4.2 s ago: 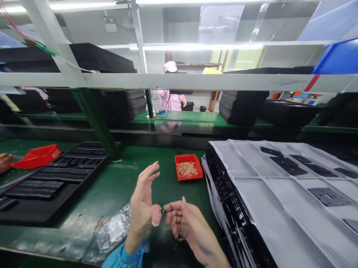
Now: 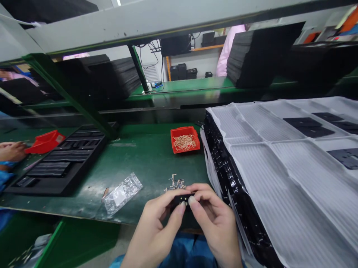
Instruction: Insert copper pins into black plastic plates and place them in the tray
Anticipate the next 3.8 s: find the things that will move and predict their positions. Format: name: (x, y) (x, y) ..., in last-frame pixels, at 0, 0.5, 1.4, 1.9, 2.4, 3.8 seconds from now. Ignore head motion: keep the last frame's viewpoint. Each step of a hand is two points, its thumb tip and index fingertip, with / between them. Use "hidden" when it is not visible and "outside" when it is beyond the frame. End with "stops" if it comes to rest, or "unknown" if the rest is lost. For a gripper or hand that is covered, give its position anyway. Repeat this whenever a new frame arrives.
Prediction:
black plastic plate: (182, 200) (186, 199) (176, 200) (175, 204) (168, 205) (189, 213)
left hand: (183, 202)/(191, 193) (184, 198)/(192, 194) (168, 188)/(172, 196) (175, 189)/(173, 207) (178, 191)/(166, 207) (190, 228)/(189, 219)
right hand: (192, 199)/(192, 206) (193, 201)/(191, 205) (189, 203)/(184, 211) (192, 210)/(188, 221) (186, 213)/(182, 225) (200, 214)/(194, 216)

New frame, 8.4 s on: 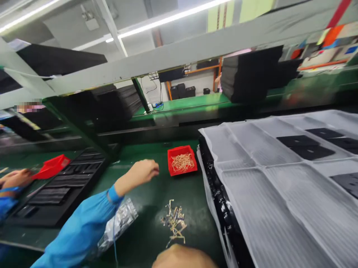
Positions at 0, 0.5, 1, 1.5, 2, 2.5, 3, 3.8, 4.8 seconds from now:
black plastic plate: (298, 141) (298, 141) (298, 141) (298, 141) (298, 141) (298, 141) (298, 141) (298, 141) (289, 115)
small copper pins: hidden hidden (167, 208) (163, 217) (164, 219) (164, 215) (147, 213) (167, 211) hidden
left hand: (159, 174)/(158, 171) (171, 207)/(170, 206) (159, 206)/(164, 211) (156, 213)/(164, 213) (156, 215)/(164, 212) (149, 218)/(154, 204) (128, 202)/(136, 206) (169, 241)/(155, 191) (289, 116)/(281, 115)
right hand: outside outside (159, 221)/(160, 230) (163, 217)/(162, 225) (163, 222)/(163, 230) (164, 219)/(165, 223) (162, 219)/(154, 220) (170, 216)/(167, 223) (175, 195)/(170, 201)

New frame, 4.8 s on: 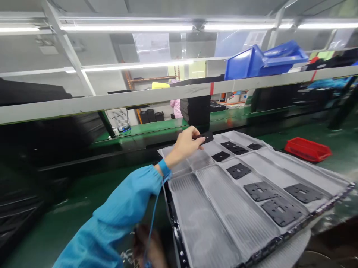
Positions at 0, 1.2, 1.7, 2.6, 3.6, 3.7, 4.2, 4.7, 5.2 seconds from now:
black plastic plate: (205, 138) (129, 249) (130, 249) (136, 249) (118, 264) (118, 266) (116, 267) (120, 267) outside
left hand: (203, 138)/(200, 138) (120, 256)/(126, 244) (124, 253)/(129, 239) (121, 249)/(128, 246) (99, 250)/(109, 257) (103, 249)/(106, 262) (98, 254)/(108, 263) (107, 254)/outside (99, 259)/outside
right hand: (135, 218)/(131, 229) (131, 240)/(130, 241) (133, 239)/(131, 241) (132, 242)/(131, 247) (131, 252)/(125, 265) (129, 257)/outside (130, 257)/(125, 262) (129, 261)/(121, 262) (124, 257)/(121, 264)

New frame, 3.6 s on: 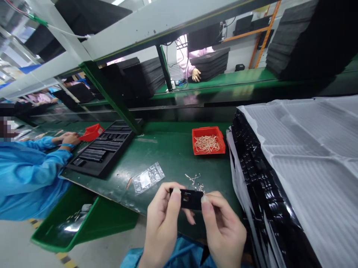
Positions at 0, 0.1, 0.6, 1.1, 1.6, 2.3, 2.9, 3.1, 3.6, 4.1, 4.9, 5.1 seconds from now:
black plastic plate: (187, 199) (187, 200) (187, 203) (189, 204) (184, 201) (183, 205) (179, 207) (184, 207) (189, 218) (203, 227) (211, 238) (211, 251)
left hand: (178, 186)/(184, 194) (181, 187)/(181, 195) (179, 191)/(185, 199) (183, 192)/(186, 209) (176, 191)/(181, 208) (177, 189)/(179, 203) (188, 191)/(178, 206) (185, 189)/(181, 206) (187, 202)/(193, 213) (197, 222)/(201, 226) (210, 243)/(218, 236) (206, 252)/(215, 240)
right hand: (204, 201)/(199, 209) (202, 205)/(198, 211) (202, 204)/(199, 207) (201, 206)/(197, 205) (198, 202)/(195, 206) (195, 206)/(193, 218) (195, 213)/(194, 225) (200, 206)/(198, 202) (204, 208)/(197, 207) (215, 215)/(209, 226) (228, 226)/(219, 232) (227, 239)/(217, 239)

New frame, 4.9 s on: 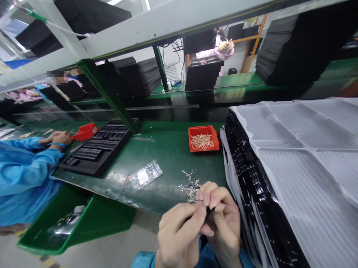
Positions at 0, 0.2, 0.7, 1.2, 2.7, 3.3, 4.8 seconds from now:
black plastic plate: (208, 213) (208, 220) (214, 215) (176, 118) (188, 121) stops
small copper pins: hidden hidden hidden hidden (187, 177) (185, 182) (182, 188)
left hand: (207, 225)/(213, 217) (203, 230)/(211, 219) (213, 223)/(220, 218) (179, 112)/(175, 111) (182, 173)/(180, 176) (185, 176)/(185, 180) (173, 199)/(184, 137)
right hand: (222, 207)/(214, 215) (221, 217)/(213, 219) (223, 200)/(218, 217) (187, 181)/(183, 184) (186, 180)/(180, 190) (188, 182)/(182, 190) (191, 178)/(178, 183)

